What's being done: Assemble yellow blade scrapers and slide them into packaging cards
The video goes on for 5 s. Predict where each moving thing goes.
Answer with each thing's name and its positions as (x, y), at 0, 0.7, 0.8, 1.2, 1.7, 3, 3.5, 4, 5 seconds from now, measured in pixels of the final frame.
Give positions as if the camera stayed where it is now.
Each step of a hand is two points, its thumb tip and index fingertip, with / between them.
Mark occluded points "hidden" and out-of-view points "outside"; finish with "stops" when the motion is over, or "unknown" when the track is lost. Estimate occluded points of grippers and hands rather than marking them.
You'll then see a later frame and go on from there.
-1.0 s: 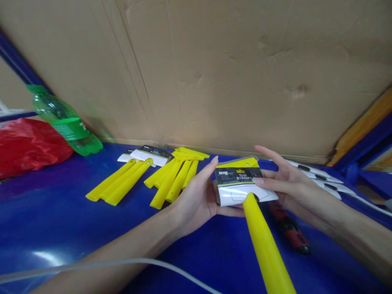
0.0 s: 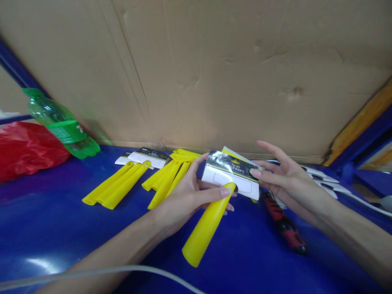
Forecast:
yellow blade scraper: (217, 208) (229, 212) (232, 209) (229, 199) (186, 187) (118, 179) hidden hidden hidden
black and white packaging card: (232, 174) (256, 178) (259, 177) (264, 173) (228, 158) (152, 158) (154, 158) stops
left hand: (236, 190)/(214, 158) (246, 192)/(238, 179) (249, 199)/(239, 182) (245, 206)/(241, 180) (203, 190)/(214, 164) (141, 169)/(154, 162) (140, 175)/(160, 164) (163, 166)/(171, 164) (185, 159)/(187, 151)
right hand: (251, 170)/(256, 142) (257, 182)/(259, 180) (261, 179)/(268, 181) (262, 174)/(270, 174) (224, 155)/(230, 154) (155, 183)/(156, 181) (164, 199)/(163, 185) (196, 194)/(192, 191) (274, 176)/(270, 182)

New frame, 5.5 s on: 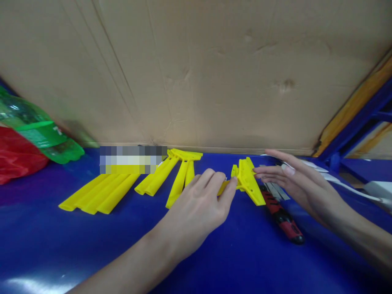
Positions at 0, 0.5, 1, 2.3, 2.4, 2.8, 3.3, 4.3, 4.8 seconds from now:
yellow scraper handle: (222, 189) (227, 190) (226, 199) (226, 202) (224, 201) (223, 198) (225, 200) stops
metal scraper blade: hidden hidden hidden (263, 179) (262, 179) (260, 176) (263, 173) (264, 191) (268, 194)
left hand: (220, 191)/(232, 178) (231, 194)/(235, 180) (238, 198)/(238, 184) (238, 201)/(242, 184) (237, 200)/(242, 183) (236, 198)/(239, 182) (238, 199)/(242, 182) (237, 203)/(244, 187) (238, 205)/(246, 191)
right hand: (276, 166)/(264, 152) (260, 190)/(258, 166) (279, 172)/(273, 169) (263, 190)/(263, 179) (263, 193)/(264, 181) (263, 192)/(273, 190) (265, 190)/(273, 190) (259, 198)/(259, 180) (258, 198)/(264, 194)

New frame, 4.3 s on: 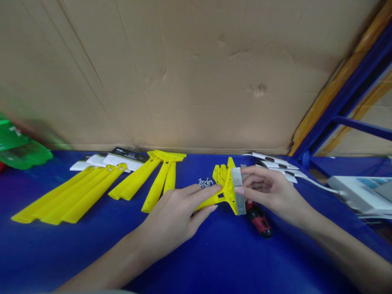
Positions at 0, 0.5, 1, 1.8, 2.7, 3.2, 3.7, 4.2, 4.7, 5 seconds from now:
yellow scraper handle: (201, 202) (202, 203) (201, 205) (202, 205) (202, 204) (197, 199) (177, 183) (181, 189) (185, 191) (187, 191)
metal scraper blade: (239, 191) (241, 194) (242, 197) (242, 202) (239, 202) (234, 195) (211, 175) (215, 181) (219, 184) (220, 184)
yellow plastic clamp plate: (231, 163) (231, 163) (231, 163) (231, 163) (231, 163) (231, 163) (231, 163) (232, 166) (234, 164) (242, 158)
left hand: (214, 204)/(222, 187) (214, 206)/(223, 191) (214, 210)/(225, 193) (202, 206)/(230, 208) (193, 206)/(235, 209) (192, 199)/(227, 198) (178, 186)/(208, 178) (179, 191)/(210, 185) (182, 194)/(213, 188) (185, 194)/(217, 186)
right hand: (233, 198)/(235, 181) (231, 198)/(237, 194) (231, 203)/(247, 201) (233, 205)/(248, 206) (233, 193)/(239, 194) (227, 188)/(231, 187) (236, 175)/(232, 175) (238, 173)/(231, 167) (244, 167)/(237, 162) (247, 161)/(246, 158)

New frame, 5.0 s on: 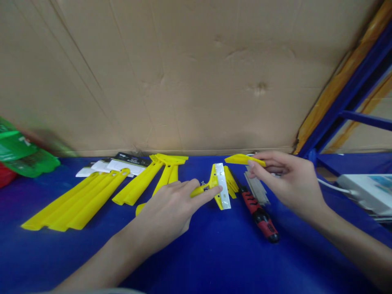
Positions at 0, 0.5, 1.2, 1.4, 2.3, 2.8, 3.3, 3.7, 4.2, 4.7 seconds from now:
yellow scraper handle: (189, 194) (190, 196) (194, 198) (194, 198) (196, 202) (195, 202) (194, 202) (187, 198) (159, 193) (160, 197)
metal scraper blade: (223, 186) (225, 191) (232, 201) (233, 201) (240, 191) (240, 192) (237, 192) (229, 189) (200, 182) (201, 186)
yellow plastic clamp plate: (244, 160) (229, 177) (230, 183) (231, 183) (232, 192) (231, 193) (229, 193) (220, 189) (191, 183) (192, 187)
left hand: (187, 198)/(219, 189) (187, 198)/(221, 189) (193, 199)/(225, 194) (192, 200)/(223, 196) (197, 202)/(223, 199) (196, 203)/(223, 203) (191, 200)/(221, 202) (188, 199)/(212, 197) (163, 196)/(187, 191) (167, 200)/(190, 193)
right hand: (249, 163)/(248, 160) (240, 189)/(237, 183) (225, 197)/(230, 192) (225, 196)/(231, 194) (225, 201)/(232, 201) (222, 200)/(236, 203) (220, 200)/(236, 201) (211, 192)/(229, 198) (219, 185)/(216, 188) (216, 189)/(213, 193)

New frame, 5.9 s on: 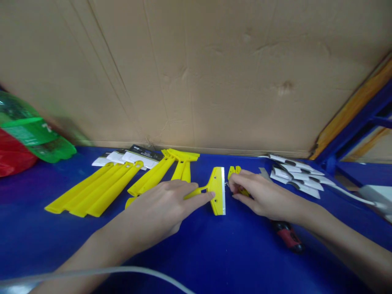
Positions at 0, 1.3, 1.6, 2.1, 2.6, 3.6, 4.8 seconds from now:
yellow scraper handle: (183, 196) (192, 201) (196, 203) (196, 200) (197, 199) (168, 187) (180, 192)
metal scraper blade: (223, 191) (231, 199) (239, 205) (239, 195) (241, 196) (209, 181) (224, 184)
yellow plastic clamp plate: (216, 191) (224, 199) (231, 203) (231, 195) (233, 194) (203, 181) (216, 185)
left hand: (186, 200)/(210, 197) (188, 203)/(218, 203) (193, 206)/(223, 207) (197, 201)/(223, 201) (199, 201)/(226, 200) (178, 191)/(199, 188) (200, 198)/(217, 193)
right hand: (237, 191)/(238, 197) (236, 181)/(244, 184) (231, 181)/(244, 186) (228, 179)/(226, 162) (227, 179)/(227, 166) (225, 188)/(219, 193) (234, 197)/(236, 205)

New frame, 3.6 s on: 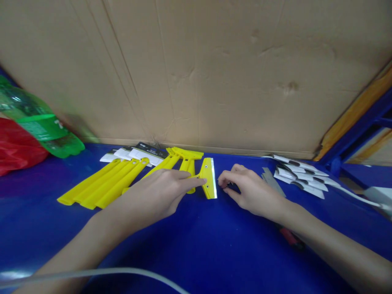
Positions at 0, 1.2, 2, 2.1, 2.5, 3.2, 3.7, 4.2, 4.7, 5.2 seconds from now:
yellow scraper handle: (175, 183) (187, 187) (205, 196) (205, 196) (206, 197) (206, 193) (188, 201) (186, 206) (193, 214) (192, 217)
metal scraper blade: (214, 178) (229, 181) (247, 191) (246, 191) (247, 192) (248, 188) (217, 151) (215, 157) (227, 163) (234, 168)
yellow plastic clamp plate: (208, 178) (222, 181) (239, 190) (239, 190) (240, 192) (241, 188) (214, 157) (212, 162) (224, 170) (230, 175)
left hand: (184, 186)/(204, 185) (206, 193)/(223, 189) (194, 200)/(237, 204) (193, 201)/(239, 206) (201, 201)/(234, 207) (201, 201)/(234, 207) (212, 175)/(206, 157) (210, 178)/(204, 160) (223, 189)/(217, 173) (225, 194)/(217, 177)
right hand: (229, 186)/(223, 190) (239, 193)/(242, 200) (235, 180)/(241, 161) (236, 182)/(242, 161) (236, 186)/(245, 160) (236, 179)/(245, 154) (238, 190)/(232, 186) (237, 193)/(233, 194) (238, 180)/(249, 181) (235, 185)/(242, 170)

